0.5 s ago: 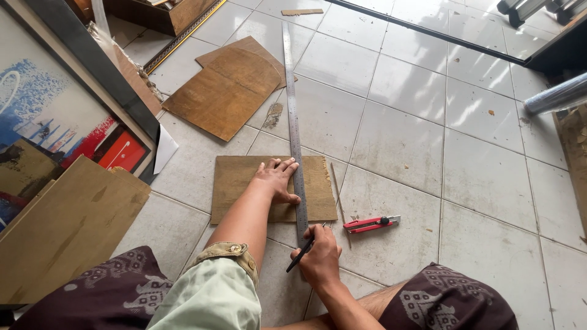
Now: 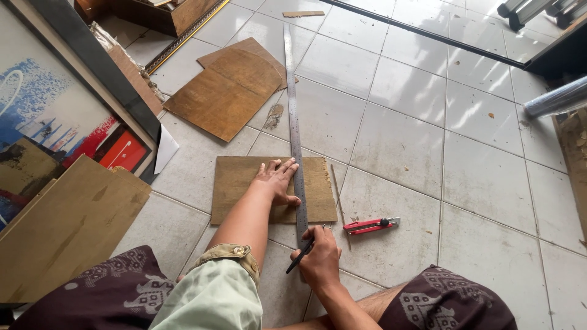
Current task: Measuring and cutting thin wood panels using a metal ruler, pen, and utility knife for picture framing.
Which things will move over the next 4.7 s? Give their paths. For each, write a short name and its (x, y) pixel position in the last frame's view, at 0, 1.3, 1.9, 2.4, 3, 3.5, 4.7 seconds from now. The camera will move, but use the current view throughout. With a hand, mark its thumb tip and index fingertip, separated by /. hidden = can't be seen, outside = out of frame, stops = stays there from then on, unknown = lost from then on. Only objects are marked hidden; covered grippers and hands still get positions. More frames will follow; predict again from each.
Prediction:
black pen: (300, 256) hidden (419, 241) stops
red utility knife: (371, 225) (374, 231) (320, 176) (310, 174) (313, 210) (315, 248) (309, 195)
right hand: (299, 254)/(305, 240) (366, 225)/(380, 239) (313, 170)/(313, 177) (311, 202)/(312, 184) (305, 239)/(314, 222) (312, 256)/(316, 265) (300, 194)/(307, 208)

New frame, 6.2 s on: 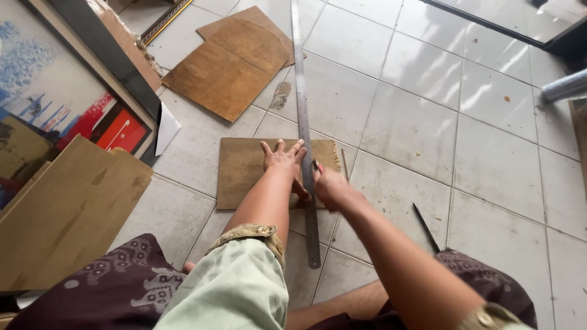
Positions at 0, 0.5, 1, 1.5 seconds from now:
red utility knife: (318, 172) (334, 239) (331, 203) (391, 197)
long metal ruler: (304, 125) (306, 126) (309, 121) (334, 116)
left hand: (304, 197)/(305, 152) (313, 204)/(306, 147) (286, 205)/(280, 174) (238, 178)/(200, 177)
right hand: (309, 169)/(316, 185) (331, 242)/(335, 259) (312, 232)/(331, 217) (378, 213)/(404, 199)

